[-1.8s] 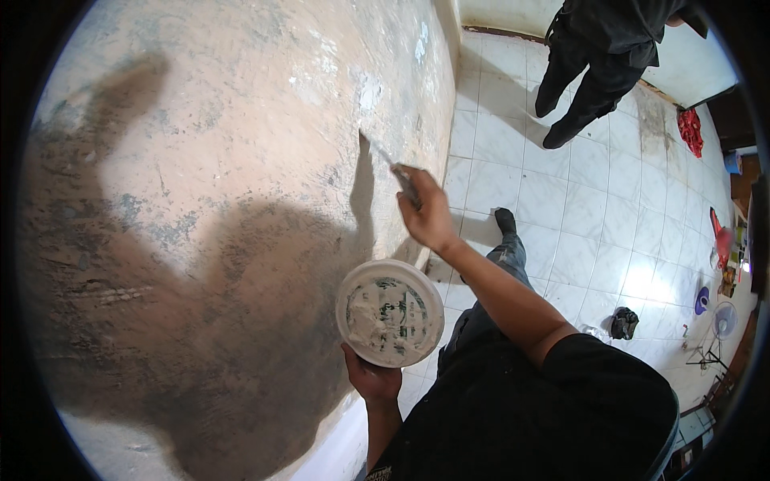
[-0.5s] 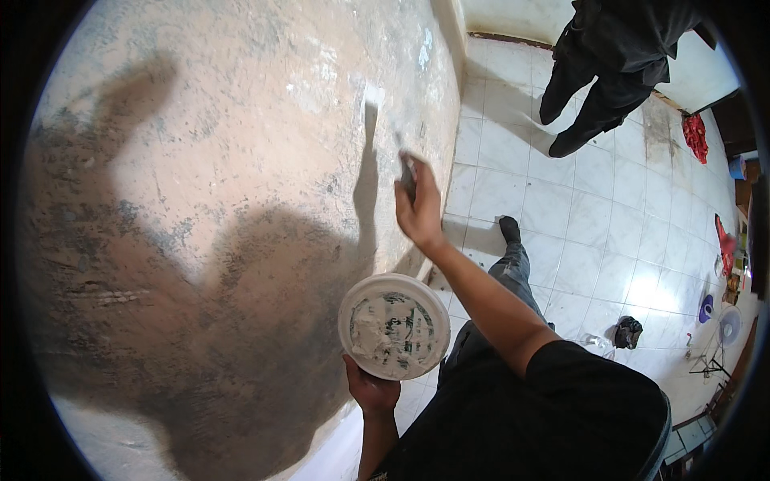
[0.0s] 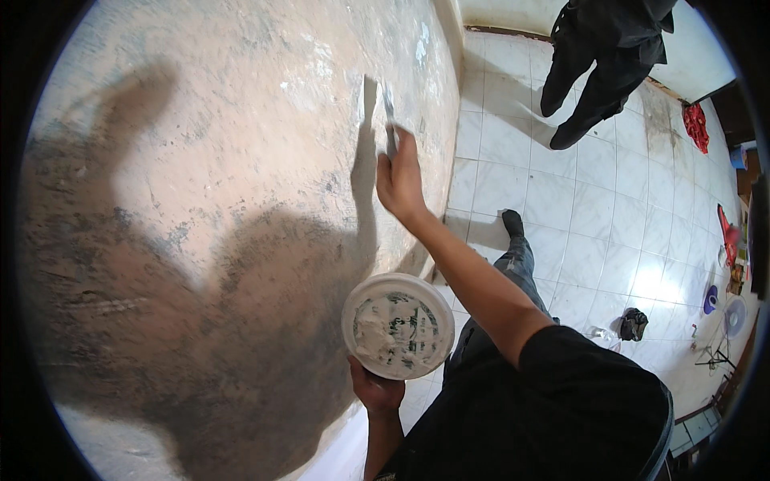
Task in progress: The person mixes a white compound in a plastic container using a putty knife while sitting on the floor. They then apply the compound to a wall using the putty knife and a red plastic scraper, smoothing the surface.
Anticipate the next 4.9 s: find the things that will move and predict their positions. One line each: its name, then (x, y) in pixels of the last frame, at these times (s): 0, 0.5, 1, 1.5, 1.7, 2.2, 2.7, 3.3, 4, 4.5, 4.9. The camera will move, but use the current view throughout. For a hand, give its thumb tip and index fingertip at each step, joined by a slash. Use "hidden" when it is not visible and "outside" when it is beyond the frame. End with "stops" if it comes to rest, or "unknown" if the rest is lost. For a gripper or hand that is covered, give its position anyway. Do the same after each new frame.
metal putty knife: (390, 124) (396, 115) (371, 150) (363, 184) (389, 132) (383, 119) (376, 121) (359, 168) (382, 111) (377, 110) (380, 128)
right hand: (382, 161)/(390, 132) (388, 149)/(395, 122) (375, 175)/(381, 148) (365, 208)/(371, 177) (382, 163)/(396, 137) (372, 151)/(385, 127) (373, 157)/(381, 132) (374, 191)/(365, 160) (390, 143)/(381, 120) (385, 143)/(379, 121) (391, 156)/(384, 132)

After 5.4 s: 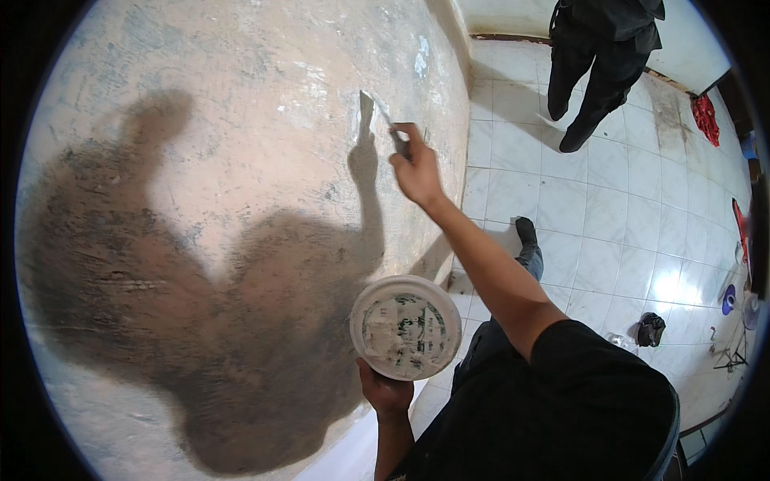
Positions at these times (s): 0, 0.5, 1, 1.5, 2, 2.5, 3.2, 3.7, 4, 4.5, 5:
round white plastic lid with putty: (405, 327) (408, 327) (408, 325) (408, 324) (411, 326) (407, 329) (408, 328) (413, 258) (460, 234) (653, 284) (639, 345)
metal putty knife: (392, 125) (400, 122) (392, 123) (389, 143) (365, 170) (366, 172) (402, 157) (504, 260) (548, 302) (687, 376) (693, 338)
left hand: (356, 360)/(375, 329) (360, 359)/(377, 331) (361, 357)/(379, 327) (356, 357)/(376, 327) (358, 357)/(379, 330) (357, 359)/(377, 332) (354, 357)/(376, 328) (356, 300)/(376, 265) (386, 289)/(413, 242) (596, 329)/(614, 282) (640, 310)/(644, 312)
right hand: (394, 165)/(393, 138) (400, 152)/(400, 130) (396, 153)/(396, 129) (393, 178)/(394, 149) (368, 207)/(375, 173) (366, 206)/(371, 175) (411, 190)/(409, 159) (533, 298)/(514, 269) (572, 343)/(558, 319) (673, 405)/(689, 381) (690, 358)/(687, 339)

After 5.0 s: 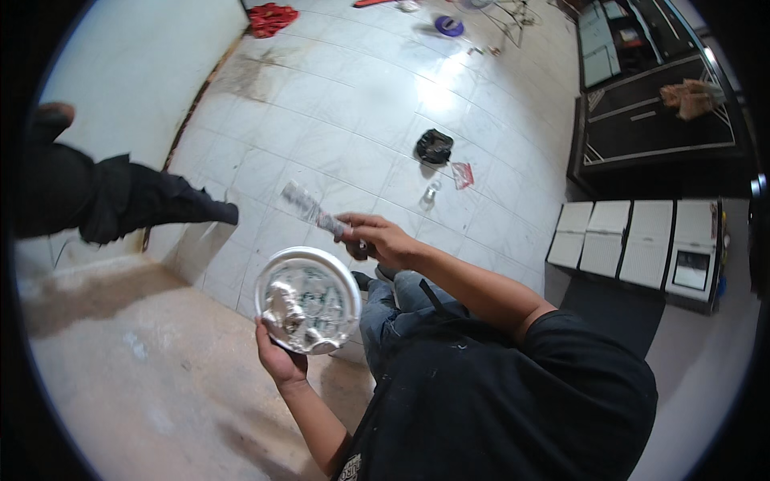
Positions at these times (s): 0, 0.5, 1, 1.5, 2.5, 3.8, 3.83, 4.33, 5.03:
round white plastic lid with putty: (307, 301) (346, 291) (364, 277) (375, 286) (374, 280) (379, 341) stops
metal putty knife: (327, 221) (303, 267) (310, 260) (321, 267) (341, 322) (363, 390) (363, 390) (370, 391) (370, 394)
red plastic scraper: (462, 176) (462, 176) (449, 172) (486, 207) (327, 172) (208, 263) (207, 265) (239, 324) (230, 294)
left hand: (258, 319)/(274, 299) (301, 290)/(318, 286) (313, 292)/(332, 282) (323, 293)/(341, 284) (372, 318)/(371, 305) (390, 384)/(378, 367) (389, 385)/(377, 367) (393, 387)/(379, 365) (395, 390)/(380, 371)
right hand: (345, 229)/(330, 227) (357, 303)/(351, 294) (437, 197)/(466, 180) (478, 212)/(478, 210) (339, 189)/(321, 183) (210, 295)/(204, 297) (206, 291)/(200, 293) (233, 340)/(230, 344) (225, 320)/(223, 320)

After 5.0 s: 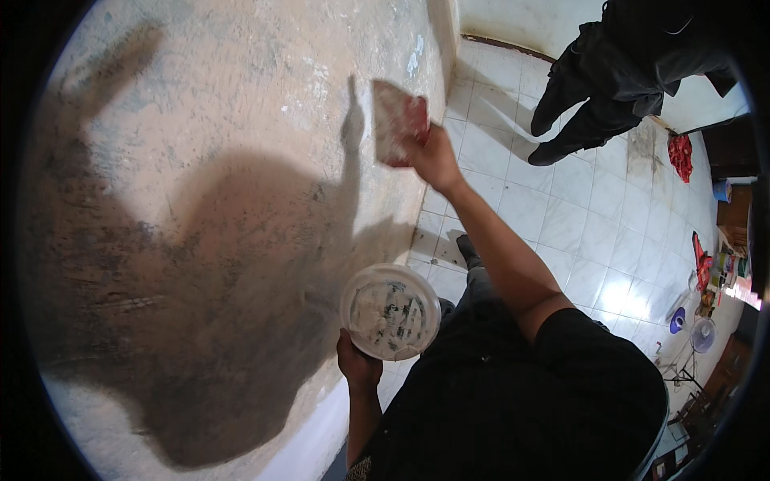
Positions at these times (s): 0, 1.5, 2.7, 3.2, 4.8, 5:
round white plastic lid with putty: (390, 311) (393, 313) (389, 313) (388, 315) (434, 268) (441, 262)
metal putty knife: (332, 303) (334, 305) (328, 309) (327, 314) (384, 253) (392, 249)
red plastic scraper: (398, 123) (324, 146) (384, 110) (389, 118) (510, 206) (514, 228)
left hand: (341, 330)/(360, 311) (348, 331)/(365, 316) (340, 335)/(358, 315) (349, 336)/(361, 320) (384, 276)/(404, 266) (400, 275)/(408, 265)
right hand: (401, 137)/(398, 133) (341, 184)/(329, 147) (389, 129)/(387, 110) (393, 144)/(393, 132) (512, 214)/(515, 207) (514, 233)/(518, 226)

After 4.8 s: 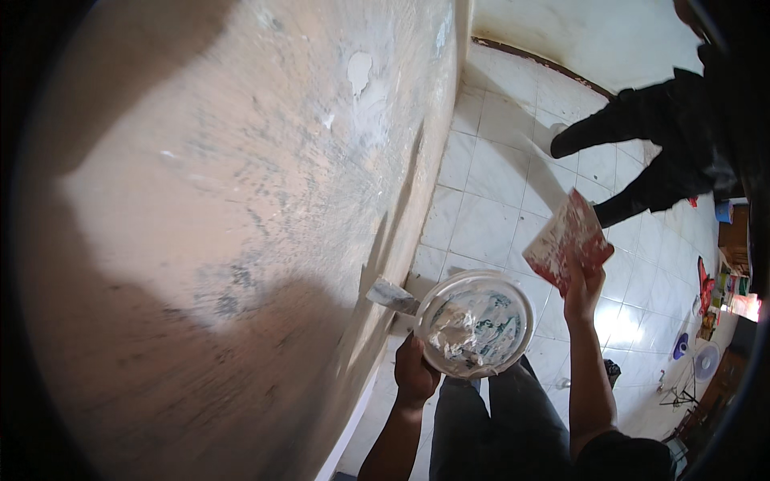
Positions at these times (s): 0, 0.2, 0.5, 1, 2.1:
round white plastic lid with putty: (474, 323) (480, 314) (478, 319) (469, 321) (489, 335)
metal putty knife: (407, 303) (415, 295) (419, 295) (402, 296) (366, 381)
red plastic scraper: (568, 243) (566, 269) (560, 240) (563, 235) (639, 362)
left hand: (407, 334)/(434, 321) (427, 331)/(434, 316) (422, 328)/(441, 316) (426, 333)/(430, 323) (422, 405)/(435, 349)
right hand: (571, 254)/(572, 245) (567, 275)/(569, 267) (565, 253)/(565, 242) (572, 243)/(569, 224) (659, 356)/(665, 281)

